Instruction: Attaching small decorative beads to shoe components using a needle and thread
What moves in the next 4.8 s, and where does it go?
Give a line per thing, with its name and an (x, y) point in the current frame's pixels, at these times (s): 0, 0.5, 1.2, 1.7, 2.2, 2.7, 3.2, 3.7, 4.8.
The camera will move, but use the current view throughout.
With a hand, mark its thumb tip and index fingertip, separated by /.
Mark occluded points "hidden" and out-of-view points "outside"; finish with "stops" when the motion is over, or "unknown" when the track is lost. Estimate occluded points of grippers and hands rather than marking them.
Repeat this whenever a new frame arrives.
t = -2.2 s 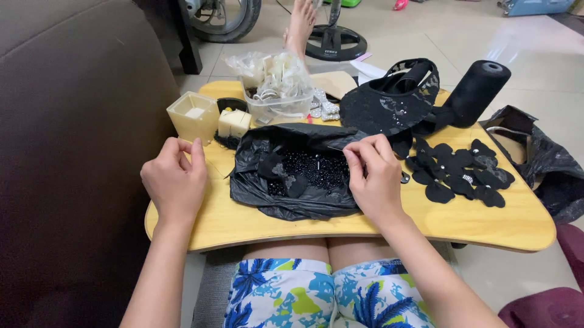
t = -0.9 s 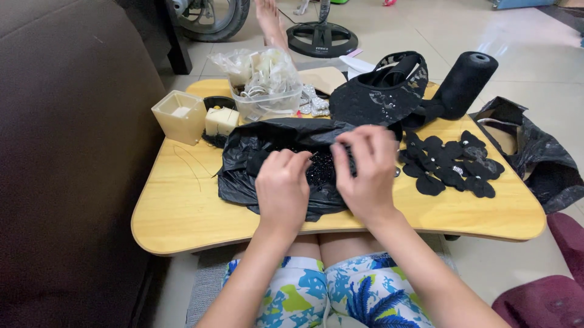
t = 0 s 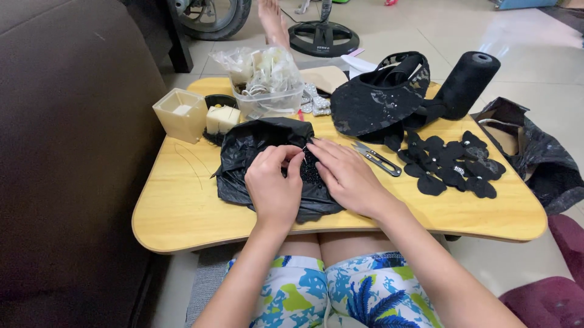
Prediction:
red and clear needle threader: (301, 116) (301, 116) (301, 113) (338, 109) (342, 139) (341, 154) (341, 170) (341, 187) (350, 187)
sewing needle: (304, 149) (304, 151) (303, 146) (302, 144) (300, 143) (306, 145) (312, 145) (318, 146) (327, 153)
left hand: (301, 155)/(300, 156) (302, 156)/(301, 156) (301, 155)/(300, 153) (300, 155)/(299, 152) (300, 151)/(299, 149) (302, 153)/(302, 150) (307, 158)/(311, 153) (315, 160)/(315, 149) (320, 166)/(321, 154)
right hand: (319, 165)/(309, 146) (322, 161)/(316, 144) (301, 119)/(311, 118) (341, 116)/(353, 120) (349, 150)/(336, 128) (331, 149)/(319, 154) (332, 143)/(325, 147) (325, 155)/(326, 155) (332, 159)/(330, 161)

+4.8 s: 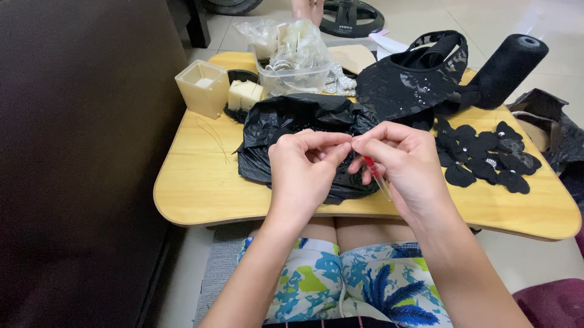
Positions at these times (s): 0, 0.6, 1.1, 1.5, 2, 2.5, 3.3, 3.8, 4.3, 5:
red and clear needle threader: (376, 174) (364, 166) (355, 160) (348, 155) (370, 138) (389, 136) (417, 133) (455, 124) (533, 130) (534, 124)
sewing needle: (352, 138) hidden hidden hidden hidden (359, 119) (409, 116) (474, 117) (529, 118) (529, 118)
black plastic bag of beads: (308, 148) (308, 148) (308, 148) (308, 148) (316, 148) (327, 133) stops
left hand: (344, 151)/(346, 138) (343, 145)/(343, 140) (335, 140)/(335, 145) (328, 135)/(327, 141) (291, 164)/(286, 163) (297, 133)/(298, 139) (412, 136)/(415, 149) (445, 106)/(433, 130) (471, 111)/(459, 112) (506, 99)/(504, 105)
right hand: (358, 144)/(355, 146) (351, 152)/(348, 150) (348, 156)/(344, 155) (353, 161)/(346, 155) (371, 147)/(364, 127) (368, 147)/(360, 133) (421, 140)/(433, 123) (455, 133)/(474, 116) (532, 134)/(548, 125) (534, 128)/(547, 120)

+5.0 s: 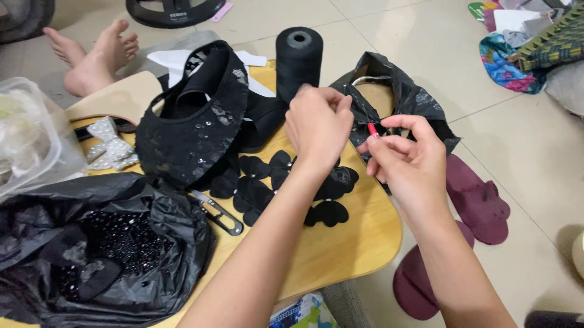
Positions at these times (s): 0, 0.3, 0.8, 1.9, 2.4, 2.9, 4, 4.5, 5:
black thread spool: (298, 62) (307, 64) (278, 88) (296, 86) (292, 88) (277, 99) (166, 142) outside (11, 164)
red and clear needle threader: (373, 131) (371, 133) (373, 139) (351, 152) (358, 148) (359, 115) (235, 91) (81, 129) (92, 110)
sewing needle: (365, 126) (365, 126) (365, 126) hidden hidden hidden (225, 58) hidden hidden
left hand: (344, 101)/(345, 107) (325, 91)/(317, 94) (301, 98)/(291, 106) (290, 134)/(289, 126) (294, 120)/(294, 127) (297, 118)/(292, 131) (148, 159)/(143, 170) outside (27, 190)/(29, 176)
right hand: (374, 138)/(384, 123) (372, 143)/(383, 127) (372, 147)/(384, 132) (350, 159)/(359, 147) (360, 155)/(359, 138) (343, 140)/(332, 126) (219, 152)/(192, 91) (99, 201)/(20, 149) (106, 178)/(35, 121)

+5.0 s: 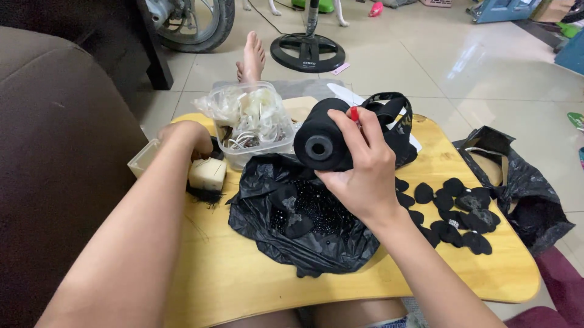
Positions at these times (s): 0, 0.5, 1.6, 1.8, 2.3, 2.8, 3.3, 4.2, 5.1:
black thread spool: (326, 136) (300, 133) (181, 125) (188, 127) stops
red and clear needle threader: (354, 115) (332, 107) (200, 89) (211, 95) (219, 106) (232, 127) (258, 163) (271, 174) (274, 153)
yellow tube: hidden hidden (126, 139) (119, 134) (125, 134) (127, 126) (177, 216) (180, 209) (180, 209)
left hand: (201, 156)/(195, 146) (187, 120)/(170, 123) (143, 146)/(144, 148) (139, 141)/(135, 140) (139, 141)/(139, 142) (146, 133)/(132, 134) (188, 223)/(176, 224) (231, 174)/(238, 169) (186, 143)/(172, 128)
right hand: (325, 159)/(328, 114) (300, 157)/(301, 107) (171, 147)/(189, 106) (177, 151)/(206, 117) (192, 138)/(216, 132) (214, 153)/(216, 163) (249, 165)/(221, 149) (267, 162)/(251, 151) (278, 149)/(262, 145)

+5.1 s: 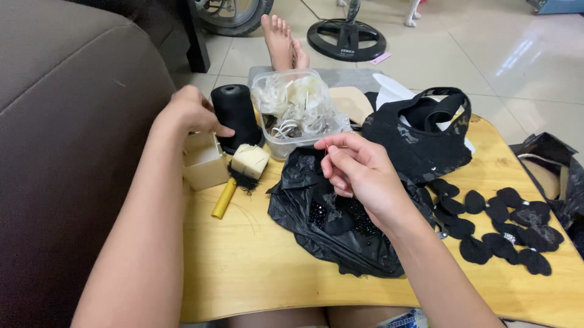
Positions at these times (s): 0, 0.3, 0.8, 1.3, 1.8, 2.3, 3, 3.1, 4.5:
left hand: (227, 134)/(214, 118) (217, 124)/(213, 116) (219, 154)/(221, 158) (251, 193)/(250, 185) (276, 222)/(274, 217) (300, 237)/(303, 236) (310, 257)/(310, 250) (310, 260)/(310, 252) (279, 245)/(265, 223)
right hand: (333, 149)/(316, 143) (329, 153)/(312, 147) (330, 181)/(314, 174) (331, 202)/(315, 194) (331, 232)/(318, 207) (357, 247)/(346, 212) (294, 233)/(286, 239) (282, 236)/(277, 234) (289, 241)/(287, 248)

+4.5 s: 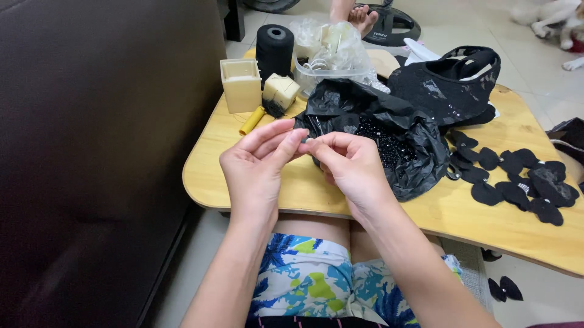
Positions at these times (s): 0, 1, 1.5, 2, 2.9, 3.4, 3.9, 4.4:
red and clear needle threader: hidden hidden (346, 153) (335, 150) (351, 133) (326, 101) (325, 102) (327, 107)
left hand: (300, 135)/(289, 121) (303, 137)/(282, 110) (318, 157)/(319, 146) (328, 149)/(326, 142) (348, 120)/(345, 119) (320, 87)/(321, 90) (317, 90)/(317, 89) (320, 96)/(321, 95)
right hand: (308, 144)/(305, 151) (326, 146)/(321, 128) (317, 152)/(323, 131) (358, 106)/(330, 116) (392, 113)/(368, 130) outside outside outside/(463, 291)

